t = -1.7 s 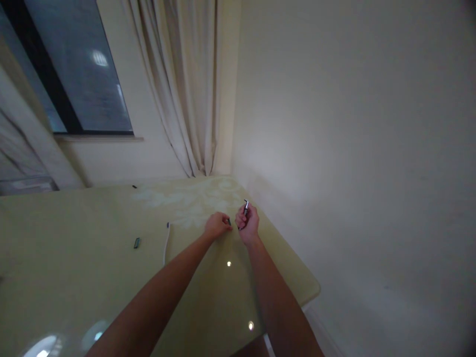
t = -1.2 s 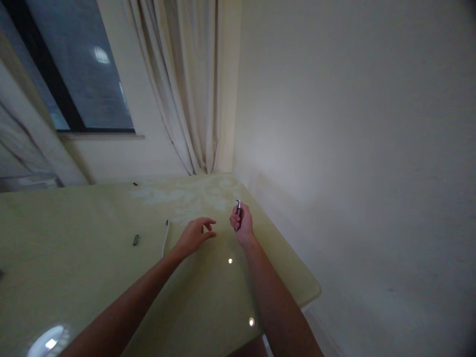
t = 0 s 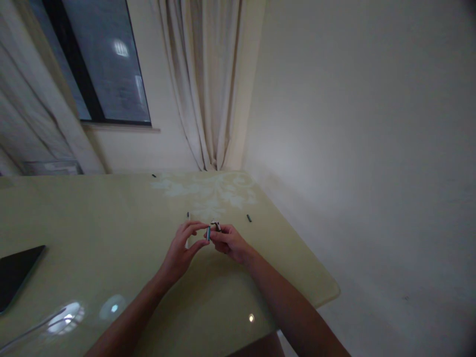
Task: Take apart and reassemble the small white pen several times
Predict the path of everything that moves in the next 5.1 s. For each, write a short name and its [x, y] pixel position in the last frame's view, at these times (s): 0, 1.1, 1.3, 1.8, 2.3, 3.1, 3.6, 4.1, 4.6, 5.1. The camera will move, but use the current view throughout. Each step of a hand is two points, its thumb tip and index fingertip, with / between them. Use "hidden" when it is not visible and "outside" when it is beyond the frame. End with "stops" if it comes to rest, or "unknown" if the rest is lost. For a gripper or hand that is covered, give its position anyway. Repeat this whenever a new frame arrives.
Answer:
silver and black razor handle: [218, 228] [215, 237] [214, 238] [213, 239] [211, 237] [208, 236] [209, 235] [213, 238] [244, 206] [256, 214]
green and black razor cartridge: [208, 235] [202, 230] [202, 231] [203, 231] [203, 234] [201, 235] [201, 233] [202, 238] [235, 201] [250, 210]
white toothbrush with dark bristles: [188, 218] [188, 218] [188, 218] [188, 218] [188, 218] [188, 218] [188, 218] [188, 218] [190, 229] [193, 228]
left hand: [206, 238]/[207, 227] [202, 238]/[204, 225] [203, 238]/[205, 225] [203, 239]/[205, 227] [204, 241]/[205, 228] [205, 241]/[203, 230] [205, 238]/[205, 226] [205, 244]/[207, 229] [194, 232]/[187, 235] [189, 237]/[184, 248]
right hand: [210, 234]/[207, 237] [213, 229]/[206, 242] [213, 230]/[207, 244] [212, 231]/[206, 245] [212, 232]/[206, 246] [210, 232]/[215, 250] [207, 237]/[210, 247] [205, 241]/[204, 247] [238, 209]/[240, 210] [253, 212]/[253, 216]

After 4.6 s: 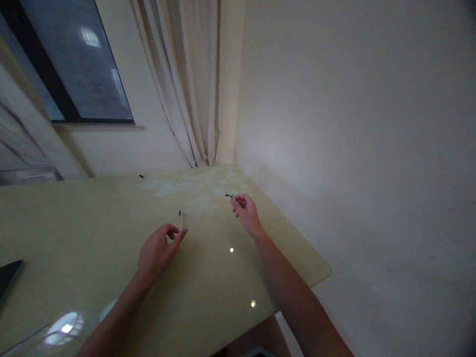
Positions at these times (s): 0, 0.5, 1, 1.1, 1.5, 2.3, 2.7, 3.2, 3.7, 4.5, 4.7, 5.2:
silver and black razor handle: [237, 199] [249, 206] [250, 211] stops
green and black razor cartridge: [242, 211] [242, 211] [241, 212] [241, 212] [228, 217] [205, 232] [209, 237] [193, 227] stops
green and black razor cartridge: [228, 195] [244, 203] stops
white toothbrush with dark bristles: [181, 227] [185, 225] [247, 198] [259, 195] [246, 202] [212, 220] [214, 220] [209, 224] [209, 228] stops
left hand: [188, 229]/[181, 233] [184, 235]/[179, 246] [236, 213]/[233, 217] [241, 213]/[236, 210] [231, 220]/[227, 216] [208, 239]/[203, 227] [209, 240]/[206, 233] [199, 232]/[192, 224] stops
right hand: [231, 203]/[233, 203] [247, 205]/[248, 208] [242, 193]/[239, 205] [255, 190]/[249, 203] unknown

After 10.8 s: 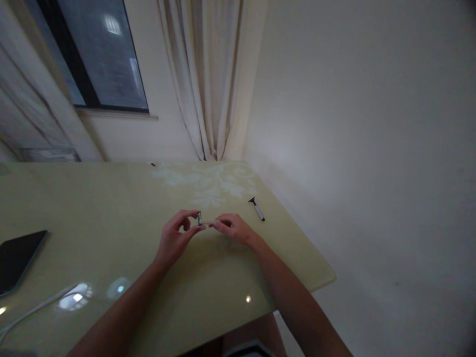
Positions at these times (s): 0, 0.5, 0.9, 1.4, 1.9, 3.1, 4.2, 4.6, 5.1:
silver and black razor handle: [258, 210] [258, 210] [258, 210] [258, 210] [258, 210] [258, 210] [254, 205] [251, 204] [251, 202]
green and black razor cartridge: [199, 218] [200, 219] [200, 220] [203, 223] [204, 223] [223, 217] [242, 210] stops
white toothbrush with dark bristles: [214, 223] [215, 225] [217, 219] [218, 219] [218, 218] [263, 194] [257, 198] stops
left hand: [203, 224]/[199, 213] [204, 224]/[200, 213] [205, 225]/[201, 215] [206, 226]/[202, 215] [206, 227]/[203, 216] [227, 219]/[220, 211] [246, 213]/[241, 208] stops
right hand: [214, 223]/[216, 231] [214, 224]/[216, 229] [214, 222]/[218, 229] [216, 219]/[218, 227] [216, 218]/[217, 225] [263, 197]/[260, 200] [255, 205]/[257, 207] [252, 206]/[252, 208] [252, 204]/[252, 207]

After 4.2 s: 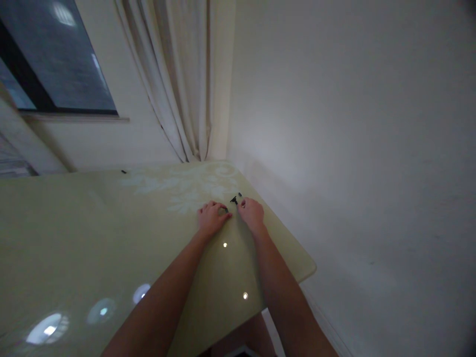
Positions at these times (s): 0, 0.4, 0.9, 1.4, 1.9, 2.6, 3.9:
silver and black razor handle: [237, 204] [235, 204] [234, 201] [236, 208] [236, 208] [235, 202] [168, 222]
green and black razor cartridge: [227, 210] [226, 209] [224, 209] [224, 209] [224, 208] [148, 225] [145, 224]
green and black razor cartridge: [233, 199] [231, 199] [230, 197] [231, 197] [231, 197] [231, 198] [164, 210]
left hand: [230, 213]/[225, 209] [229, 211]/[224, 207] [228, 211]/[224, 206] [227, 211]/[224, 206] [227, 211]/[223, 205] [153, 225]/[154, 222] [151, 227]/[148, 218]
right hand: [240, 204]/[242, 206] [236, 205]/[237, 207] [237, 203]/[237, 206] [249, 204]/[249, 203] [247, 200]/[248, 198] [236, 206]/[236, 204] [247, 204]/[246, 200]

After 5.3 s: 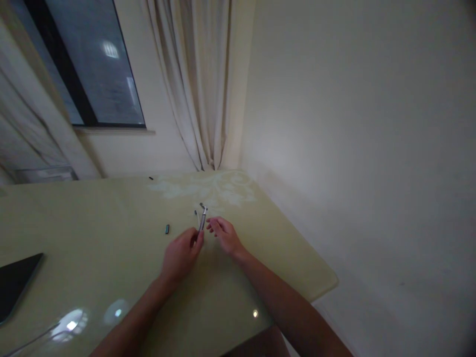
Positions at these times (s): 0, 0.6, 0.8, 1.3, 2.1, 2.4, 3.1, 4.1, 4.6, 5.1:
silver and black razor handle: [203, 220] [213, 233] [214, 234] [231, 216] [259, 205] [251, 207] [223, 221] [220, 230] [223, 223] [221, 226]
green and black razor cartridge: [167, 229] [167, 229] [167, 229] [167, 229] [167, 229] [167, 229] [208, 229] [209, 234] stops
green and black razor cartridge: [202, 205] [204, 228] [204, 232] [209, 228] [250, 215] stops
left hand: [202, 233]/[198, 244] [204, 234]/[205, 222] [206, 238]/[205, 225] [210, 233]/[206, 223] [237, 224]/[234, 213] [172, 231]/[166, 222] [207, 232]/[207, 222] [209, 233]/[211, 245] [213, 237]/[209, 227] [213, 241]/[210, 226]
right hand: [211, 219]/[207, 225] [211, 227]/[211, 242] [211, 229]/[214, 243] [232, 205]/[226, 219] [264, 194]/[255, 205] [254, 195]/[246, 207] [213, 225]/[211, 228] [210, 240]/[213, 236] [214, 225]/[215, 231] [210, 233]/[212, 235]

